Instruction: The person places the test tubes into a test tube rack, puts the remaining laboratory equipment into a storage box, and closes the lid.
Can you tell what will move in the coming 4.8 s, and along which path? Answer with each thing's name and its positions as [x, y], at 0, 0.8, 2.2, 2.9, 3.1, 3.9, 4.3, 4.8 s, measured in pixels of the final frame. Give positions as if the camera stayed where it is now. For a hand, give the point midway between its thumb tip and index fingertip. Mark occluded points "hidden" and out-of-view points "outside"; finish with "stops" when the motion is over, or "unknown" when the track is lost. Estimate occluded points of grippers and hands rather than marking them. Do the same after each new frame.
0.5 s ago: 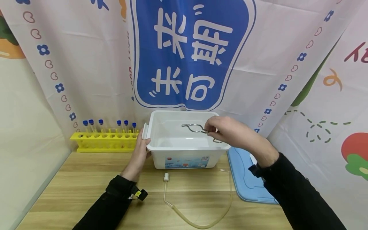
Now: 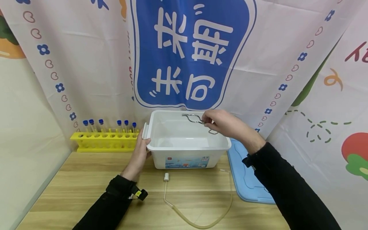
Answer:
metal crucible tongs: [201, 121] [199, 123] [203, 141] [204, 144] [205, 144] [206, 143] [207, 139] [207, 139]
right hand: [198, 125] [195, 126] [200, 141] [202, 144] [202, 144] [196, 140] [193, 136] [196, 130]

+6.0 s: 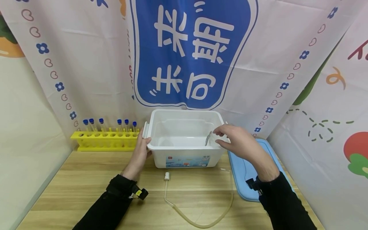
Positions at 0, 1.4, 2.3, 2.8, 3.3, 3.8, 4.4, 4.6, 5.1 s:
right hand: [210, 138] [214, 172] [222, 178] [223, 181] [224, 185] [217, 191] [205, 200] [190, 200] [160, 219]

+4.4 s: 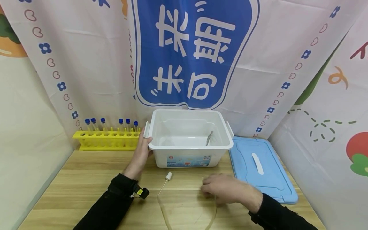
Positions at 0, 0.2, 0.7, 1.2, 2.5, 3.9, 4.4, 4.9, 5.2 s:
yellow rubber tubing with glass ends and stopper: [208, 227] [208, 227] [209, 227] [210, 227] [187, 221] [184, 203] [190, 176] [199, 143] [204, 132]
right hand: [206, 200] [191, 199] [161, 218] [176, 222] [181, 205] [177, 185] [180, 169] [187, 146] [191, 134]

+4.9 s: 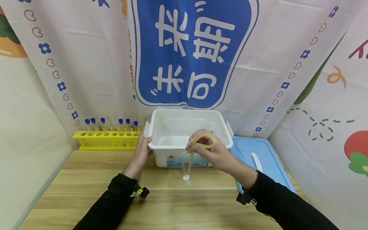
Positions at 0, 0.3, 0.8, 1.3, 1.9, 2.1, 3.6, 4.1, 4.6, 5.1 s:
yellow rubber tubing with glass ends and stopper: [198, 142] [204, 131] [213, 109] [214, 95] [205, 102] [203, 105] [199, 124] [193, 133] [184, 139] [184, 141]
right hand: [187, 145] [191, 133] [198, 114] [201, 99] [196, 103] [194, 106] [191, 125] [186, 132] [183, 141] [189, 151]

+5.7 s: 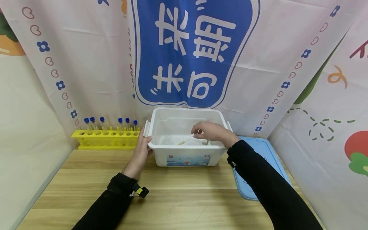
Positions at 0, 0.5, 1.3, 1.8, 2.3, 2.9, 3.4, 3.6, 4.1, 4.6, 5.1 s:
blue box lid with white handle: [263, 157] [263, 157] [263, 157] [263, 157] [263, 157] [263, 157] [263, 157] [263, 157] [263, 157] [262, 167] [261, 167]
right hand: [188, 136] [197, 125] [214, 124] [225, 127] [238, 130] [247, 135] [249, 141] [249, 144] [249, 152] [252, 160] [252, 161]

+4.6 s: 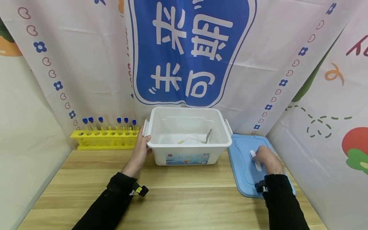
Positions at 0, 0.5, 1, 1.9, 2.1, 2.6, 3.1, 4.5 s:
blue box lid with white handle: [258, 164] [258, 164] [257, 154] [257, 137] [257, 133] [255, 122] [253, 113] [250, 98]
right hand: [250, 158] [251, 159] [254, 149] [257, 133] [256, 129] [255, 118] [254, 110] [241, 100]

